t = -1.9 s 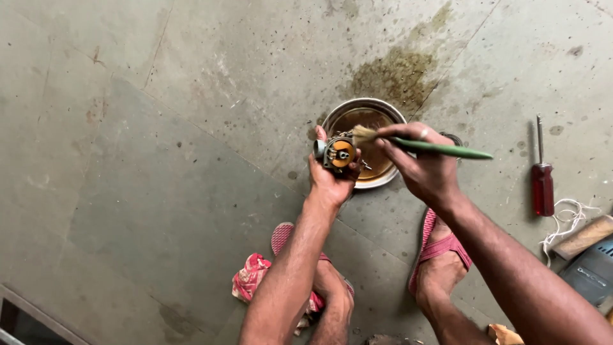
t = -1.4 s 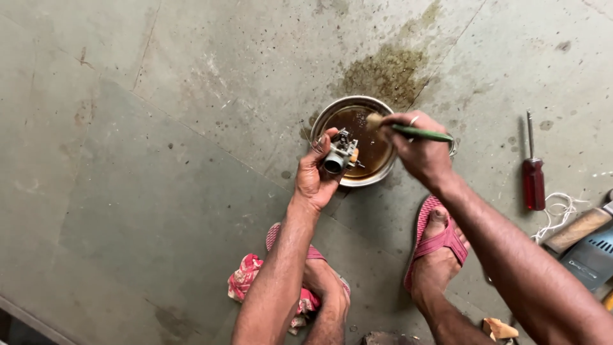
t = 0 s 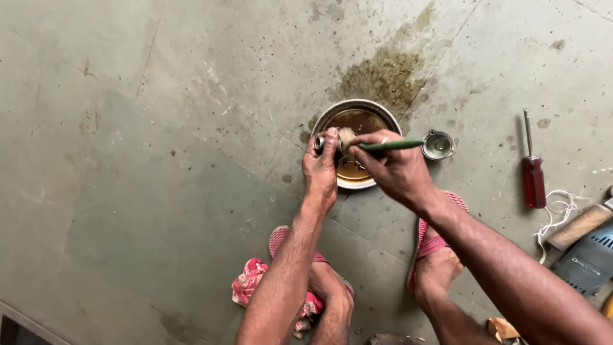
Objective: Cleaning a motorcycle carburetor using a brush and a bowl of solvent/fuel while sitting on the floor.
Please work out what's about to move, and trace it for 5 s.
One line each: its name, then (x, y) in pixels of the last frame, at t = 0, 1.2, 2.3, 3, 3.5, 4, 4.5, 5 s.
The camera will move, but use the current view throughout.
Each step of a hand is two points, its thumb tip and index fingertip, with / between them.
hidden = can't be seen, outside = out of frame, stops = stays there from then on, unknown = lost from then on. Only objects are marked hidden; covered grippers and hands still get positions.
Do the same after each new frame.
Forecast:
metal carburetor body: (331, 146) (342, 150) (349, 141) (348, 134) (348, 129) (353, 130) (350, 127) (358, 129)
green-handled paintbrush: (381, 146) (385, 145) (405, 146) (394, 148) (392, 142) (400, 141) (411, 135) (416, 144)
left hand: (333, 135)/(334, 136) (344, 143)/(340, 140) (362, 150)/(353, 130) (356, 142)/(350, 123) (356, 139)/(344, 117) (363, 139)/(357, 121) (363, 136)/(356, 111) (372, 142)/(365, 116)
right hand: (356, 154)/(354, 143) (369, 156)/(366, 150) (416, 147)/(418, 146) (413, 159)/(399, 143) (410, 153)/(395, 134) (401, 148)/(402, 143) (419, 132)/(414, 140) (428, 156)/(420, 139)

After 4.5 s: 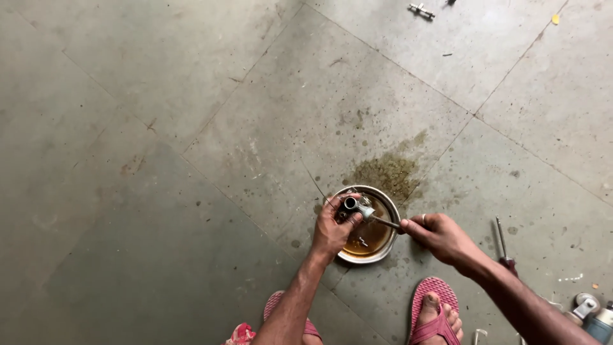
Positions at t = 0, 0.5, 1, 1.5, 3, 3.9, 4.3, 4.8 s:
metal carburetor body: (353, 208) (359, 210) (350, 205) (355, 213) (354, 207) (344, 212) (346, 213) (355, 221)
green-handled paintbrush: (398, 227) (403, 224) (397, 224) (397, 233) (392, 242) (393, 236) (394, 236) (387, 235)
left hand: (362, 216)/(359, 197) (369, 221)/(365, 201) (356, 211)/(354, 202) (359, 214)/(358, 209) (361, 220)/(350, 196) (354, 224)/(342, 201) (358, 229)/(339, 198) (357, 233)/(346, 204)
right hand: (405, 225)/(401, 233) (412, 235)/(405, 221) (415, 235)/(404, 220) (417, 243)/(399, 229) (401, 256)/(390, 246) (384, 248)/(387, 238) (395, 232)/(390, 232) (380, 236)/(378, 229)

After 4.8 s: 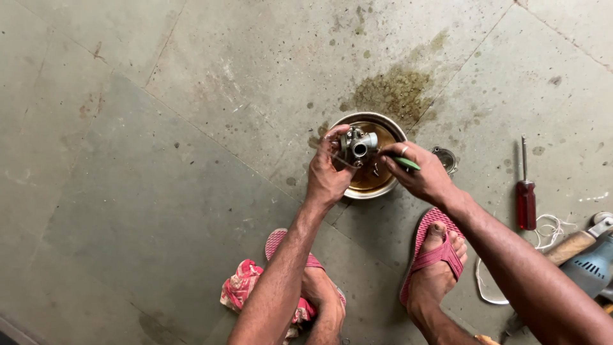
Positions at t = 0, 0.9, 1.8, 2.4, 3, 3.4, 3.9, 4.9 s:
metal carburetor body: (357, 146) (355, 159) (351, 157) (351, 157) (343, 140) (350, 140) stops
green-handled paintbrush: (395, 158) (383, 144) (408, 135) (393, 151) (393, 164) (402, 152) (393, 141) (397, 155)
left hand: (360, 160)/(346, 125) (360, 175)/(358, 140) (348, 176)/(350, 141) (350, 174)/(352, 140) (353, 160)/(333, 121) (347, 163)/(339, 125) (352, 161)/(341, 125) (355, 155)/(343, 121)
right hand: (386, 160)/(385, 151) (377, 146)/(374, 145) (402, 133)/(399, 131) (392, 145)/(386, 145) (388, 173)/(383, 163) (399, 143)/(396, 137) (397, 134)/(390, 136) (389, 161)/(391, 153)

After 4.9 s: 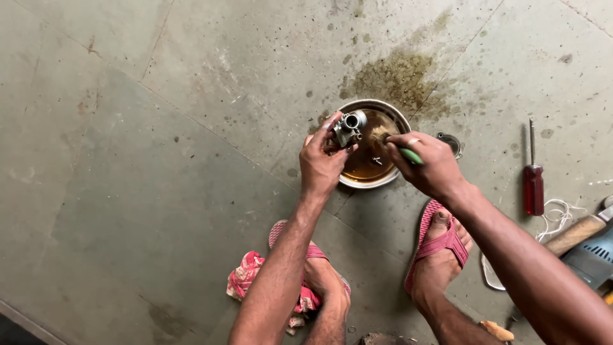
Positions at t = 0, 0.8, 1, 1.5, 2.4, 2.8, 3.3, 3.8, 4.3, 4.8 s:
metal carburetor body: (348, 128) (337, 122) (335, 121) (335, 124) (336, 133) (336, 130) (333, 131) (337, 133) (336, 148) (332, 155)
green-handled paintbrush: (396, 147) (399, 155) (376, 155) (371, 139) (373, 149) (383, 144) (382, 151) (392, 141) (389, 166) (415, 148)
left hand: (353, 147)/(339, 113) (347, 142)/(328, 117) (347, 143)/(327, 119) (333, 142)/(326, 123) (327, 138)/(322, 129) (327, 140)/(318, 128) (327, 137)/(318, 126) (326, 136)/(319, 126) (314, 130)/(327, 129) (314, 135)/(332, 137)
right hand: (387, 153)/(389, 144) (385, 154)/(384, 149) (371, 165)/(369, 157) (360, 150)/(359, 142) (367, 148)/(366, 145) (382, 126)/(375, 126) (382, 134)/(376, 135) (383, 138)/(382, 133) (380, 166)/(378, 158) (394, 143)/(386, 141)

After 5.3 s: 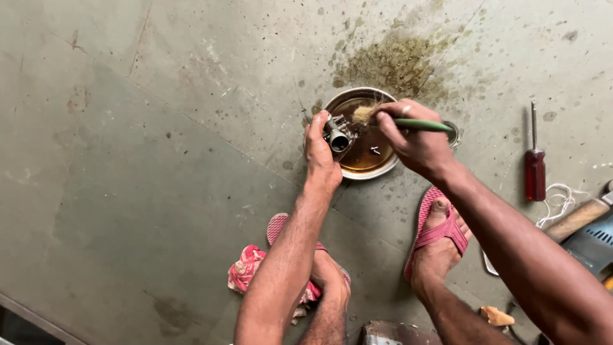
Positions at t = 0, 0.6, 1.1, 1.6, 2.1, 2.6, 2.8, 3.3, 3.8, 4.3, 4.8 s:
metal carburetor body: (338, 135) (332, 128) (331, 126) (337, 123) (330, 131) (334, 125) (336, 123) (319, 114) (326, 113) (334, 117) (325, 118)
green-handled paintbrush: (400, 122) (384, 148) (390, 136) (400, 120) (405, 125) (380, 149) (382, 131) (362, 121) (373, 125) (376, 131) (363, 134)
left hand: (320, 113)/(327, 113) (317, 115)/(314, 121) (315, 116)/(312, 118) (314, 116)/(313, 118) (304, 115)/(319, 113) (313, 110)/(316, 116) (317, 109)/(315, 112) (300, 98)/(297, 103) (314, 100)/(307, 101) (323, 95)/(316, 101) (320, 102)/(305, 106)
right hand: (378, 120)/(373, 118) (357, 146)/(355, 137) (364, 142)/(359, 137) (376, 120)/(362, 126) (394, 122)/(401, 116) (375, 150)/(362, 134) (364, 149)/(350, 135) (394, 137)/(387, 118) (391, 130)/(383, 129) (389, 140)/(386, 132) (391, 147)/(364, 128)

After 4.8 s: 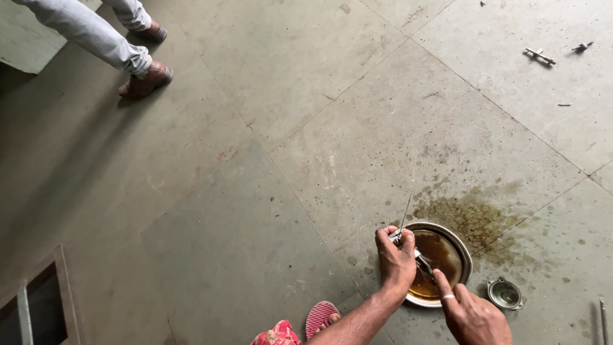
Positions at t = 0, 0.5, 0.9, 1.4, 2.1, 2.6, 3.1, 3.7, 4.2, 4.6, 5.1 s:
metal carburetor body: (406, 245) (408, 239) (410, 242) (414, 233) (405, 221) (414, 239) (415, 248) (417, 251) (422, 258) (420, 253) (420, 253)
green-handled paintbrush: (432, 274) (437, 266) (441, 266) (448, 254) (471, 264) (473, 261) (462, 272) (458, 275) (469, 281) (456, 294) (459, 293)
left hand: (408, 231)/(392, 230) (402, 228)/(396, 228) (399, 219)/(391, 223) (406, 216)/(400, 217) (392, 200)/(400, 206) (405, 227)/(420, 220) (413, 227)/(425, 234) (413, 229)/(427, 235) (416, 234)/(430, 239) (417, 231)/(431, 236) (417, 229)/(432, 235)
right hand: (455, 299)/(435, 269) (462, 302)/(449, 265) (459, 295)/(447, 267) (469, 282)/(457, 260) (478, 279)/(477, 266) (489, 278)/(485, 266) (479, 288)/(474, 273) (475, 294)/(476, 283) (481, 293)/(484, 284) (469, 313)/(471, 299) (471, 315)/(473, 296)

